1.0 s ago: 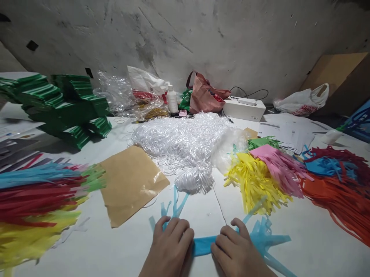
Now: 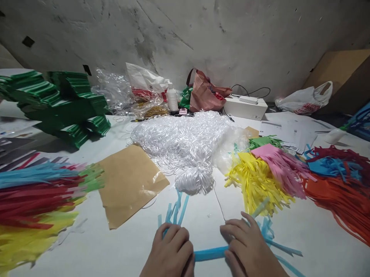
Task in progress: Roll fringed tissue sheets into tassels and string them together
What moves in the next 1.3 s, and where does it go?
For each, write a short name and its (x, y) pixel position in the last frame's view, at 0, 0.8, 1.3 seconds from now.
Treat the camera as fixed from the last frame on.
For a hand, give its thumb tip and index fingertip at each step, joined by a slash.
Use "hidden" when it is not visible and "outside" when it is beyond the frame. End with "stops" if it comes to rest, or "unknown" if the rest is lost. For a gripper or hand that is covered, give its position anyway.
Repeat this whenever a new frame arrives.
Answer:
left hand: (189, 250)/(189, 261) (195, 249)/(199, 265) (195, 249)/(195, 260)
right hand: (229, 244)/(228, 254) (216, 249)/(218, 261) (226, 244)/(226, 257)

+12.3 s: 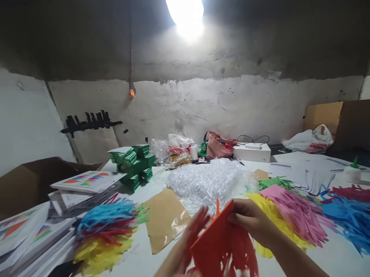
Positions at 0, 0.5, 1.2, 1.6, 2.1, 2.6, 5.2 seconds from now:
stack of orange fringed tissue sheets: (223, 242) (198, 232) (208, 238) (206, 237) (208, 240) (210, 240) (369, 257)
left hand: (191, 268)/(205, 222) (186, 215)/(201, 207) (194, 219)/(201, 205) (194, 216)/(204, 206) (194, 221)/(202, 206) (201, 227)/(203, 213) unknown
right hand: (226, 215)/(224, 221) (196, 233)/(187, 232) (207, 223)/(203, 223) (197, 240)/(201, 241) (206, 239)/(206, 239) (214, 217)/(206, 220) (272, 266)/(267, 263)

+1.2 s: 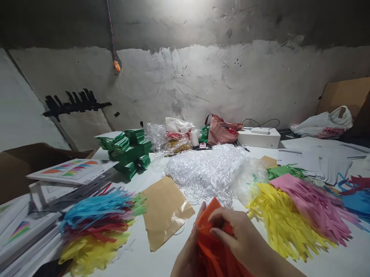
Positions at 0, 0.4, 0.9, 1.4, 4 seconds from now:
stack of orange fringed tissue sheets: (215, 242) (211, 240) (214, 240) (215, 239) outside
left hand: (197, 222)/(205, 203) (198, 220)/(209, 204) (197, 228)/(207, 205) (207, 232)/(207, 211) unknown
right hand: (214, 230)/(209, 230) (202, 254)/(207, 254) (213, 248)/(214, 250) (225, 224)/(214, 230) outside

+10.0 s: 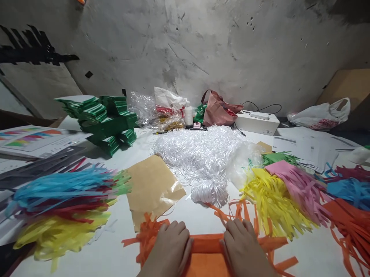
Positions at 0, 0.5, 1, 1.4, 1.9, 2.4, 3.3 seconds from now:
left hand: (187, 237)/(187, 251) (188, 234)/(187, 247) (196, 244)/(197, 259) (192, 239)/(193, 249) (191, 237)/(196, 245) (196, 240)/(199, 251) (196, 240)/(198, 249)
right hand: (224, 235)/(224, 246) (218, 240)/(217, 252) (220, 243)/(219, 256) (228, 233)/(226, 243) (226, 233)/(221, 242) (212, 239)/(214, 249) (227, 238)/(227, 241)

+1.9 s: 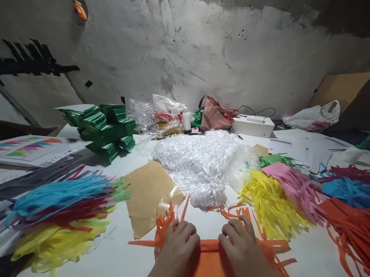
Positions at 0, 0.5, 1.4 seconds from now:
right hand: (225, 236)/(220, 245) (211, 242)/(213, 252) (227, 241)/(226, 244)

